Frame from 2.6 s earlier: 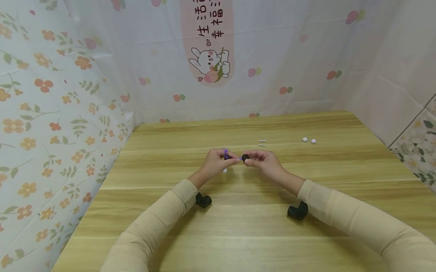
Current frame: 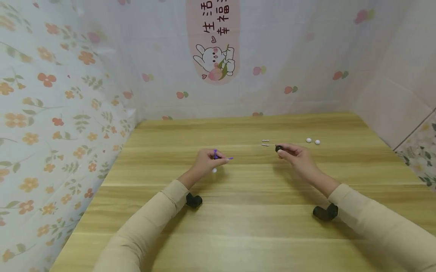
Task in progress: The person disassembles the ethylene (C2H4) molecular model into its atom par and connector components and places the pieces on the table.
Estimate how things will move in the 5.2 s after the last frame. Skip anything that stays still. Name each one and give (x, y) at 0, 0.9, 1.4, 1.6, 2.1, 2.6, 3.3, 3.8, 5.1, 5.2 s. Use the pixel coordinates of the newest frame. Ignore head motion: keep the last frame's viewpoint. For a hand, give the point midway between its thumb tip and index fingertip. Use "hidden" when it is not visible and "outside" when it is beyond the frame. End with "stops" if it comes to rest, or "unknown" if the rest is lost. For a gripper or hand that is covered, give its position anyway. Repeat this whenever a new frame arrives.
black atom ball: hidden (317, 148) (326, 152) stops
black atom ball: (216, 157) (219, 157) (220, 158) (220, 157) (220, 157) (220, 158) (226, 160) (233, 162) (236, 163) (236, 163)
purple connector rod: (228, 159) (231, 158) (231, 159) (231, 158) (232, 158) (232, 158) (238, 161) (242, 162) (245, 165) (245, 164)
purple connector rod: (215, 153) (218, 153) (218, 153) (219, 153) (219, 153) (219, 153) (224, 155) (233, 156) (238, 157) (237, 156)
white atom ball: (215, 170) (217, 171) (218, 171) (218, 171) (218, 172) (220, 171) (225, 174) (229, 174) (233, 175) (233, 174)
left hand: (232, 161) (233, 162) (233, 161) (233, 161) (233, 162) (234, 162) (238, 165) (240, 165) stops

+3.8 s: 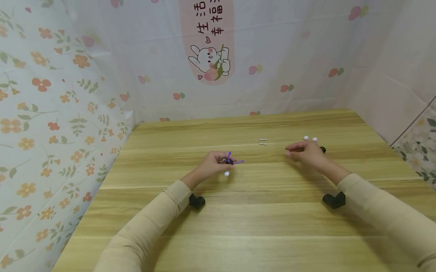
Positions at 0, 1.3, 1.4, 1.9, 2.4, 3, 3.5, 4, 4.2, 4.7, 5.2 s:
black atom ball: (230, 162) (233, 162) (233, 162) (233, 162) (214, 156) (221, 159) (224, 161) (225, 162) stops
purple connector rod: (238, 162) (242, 165) (242, 164) (242, 163) (264, 151) (250, 158) (248, 161) stops
purple connector rod: (230, 156) (234, 156) (234, 156) (232, 156) (212, 150) (221, 152) (224, 154) (226, 156) (228, 157) (232, 157) (232, 157)
white atom ball: (226, 174) (230, 175) (230, 174) (229, 174) (212, 168) (217, 171) (220, 172) (222, 175) (223, 175) stops
left hand: (237, 165) (238, 164) (238, 165) (238, 165) (221, 159) (226, 161) (229, 164) stops
right hand: (289, 151) (247, 164) (246, 164) (248, 164) (268, 152) (256, 158) (254, 161) (254, 163) (254, 162) (255, 162) (257, 160)

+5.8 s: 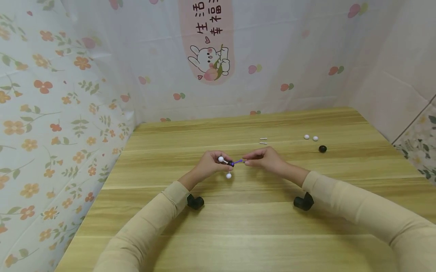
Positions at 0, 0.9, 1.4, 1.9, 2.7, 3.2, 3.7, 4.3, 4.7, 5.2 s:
black atom ball: (231, 164) (232, 164) (215, 157) (221, 160) (224, 161) (224, 161) (222, 161) (224, 163) stops
purple connector rod: (238, 162) (240, 164) (260, 157) (254, 164) (250, 164) stops
white atom ball: (221, 159) (224, 157) (207, 151) (212, 155) (217, 154) (221, 152) (225, 152) (230, 156) (235, 159) (241, 162)
white atom ball: (229, 175) (227, 176) (212, 169) (218, 172) (218, 172) (216, 170) (214, 167) (217, 165) (220, 163) (223, 161)
short white connector peg: (225, 162) (228, 161) (211, 154) (217, 158) (221, 158) (223, 157) hidden hidden hidden (236, 163)
left hand: (234, 165) (235, 166) (221, 159) (225, 162) (228, 163) (228, 162) (228, 158) (230, 159) (234, 162) (238, 165)
right hand: (247, 161) (246, 165) (266, 159) (261, 165) (257, 165) (257, 165) (258, 164) (258, 160) (249, 163) (244, 163)

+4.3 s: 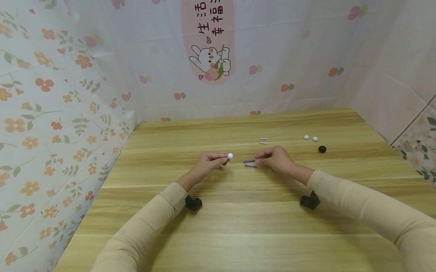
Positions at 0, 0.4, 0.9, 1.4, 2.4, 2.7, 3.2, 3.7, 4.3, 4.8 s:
white atom ball: (230, 156) (235, 159) (241, 162) (243, 162) (295, 132) (317, 129) (325, 137) (324, 140) stops
left hand: (231, 159) (235, 162) (238, 165) (240, 166) (234, 165) stops
right hand: (258, 161) (249, 163) (244, 163) (244, 164) (296, 131) (319, 128) (328, 138) (326, 139) (326, 134) (300, 134)

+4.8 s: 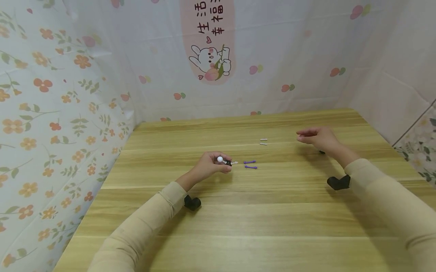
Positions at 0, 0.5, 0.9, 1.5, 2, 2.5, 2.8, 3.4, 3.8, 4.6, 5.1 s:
black atom ball: (229, 163) (230, 164) (231, 164) (233, 166) (219, 160) (222, 161) (222, 160) (224, 161) (224, 162) (227, 159) (231, 161)
white atom ball: (220, 159) (223, 158) (224, 158) (226, 160) (211, 154) (214, 157) (212, 157) (214, 158) (214, 159) (217, 158) (220, 160)
short white connector peg: (234, 162) (236, 163) (238, 163) (238, 166) (258, 150) (265, 145) stops
short white connector peg: (225, 162) (227, 161) (228, 162) (229, 163) (215, 158) (218, 160) (218, 160) (219, 160) (219, 161) (222, 158) (226, 160)
right hand: (301, 135) (269, 148) (250, 161) (242, 167) (262, 151) (270, 146) (268, 146) (268, 147) (268, 146) (268, 146) (256, 152)

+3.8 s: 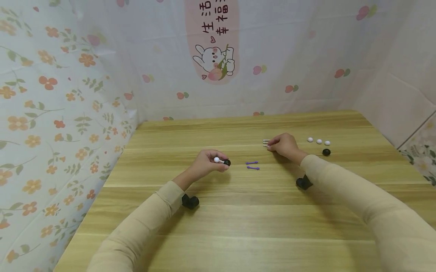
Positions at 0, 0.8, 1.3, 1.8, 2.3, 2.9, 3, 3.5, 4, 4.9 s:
black atom ball: (227, 162) (230, 160) (234, 161) (240, 164) (242, 163) (245, 164) (246, 163) (259, 158) (284, 158) (338, 150)
white atom ball: (217, 159) (219, 158) (223, 160) (229, 162) (231, 162) (233, 164) (234, 163) (229, 161) stops
short white connector peg: (221, 162) (224, 158) (229, 161) (235, 163) (236, 163) (239, 164) (240, 163) (235, 161) (234, 161) hidden
left hand: (230, 165) (231, 160) (232, 163) (239, 165) (240, 165) (241, 168) (242, 168) (238, 166) (235, 163) (233, 161)
right hand: (271, 147) (271, 147) (259, 153) (244, 163) (243, 164) (246, 165) (247, 165) (260, 160) (285, 158) (340, 150)

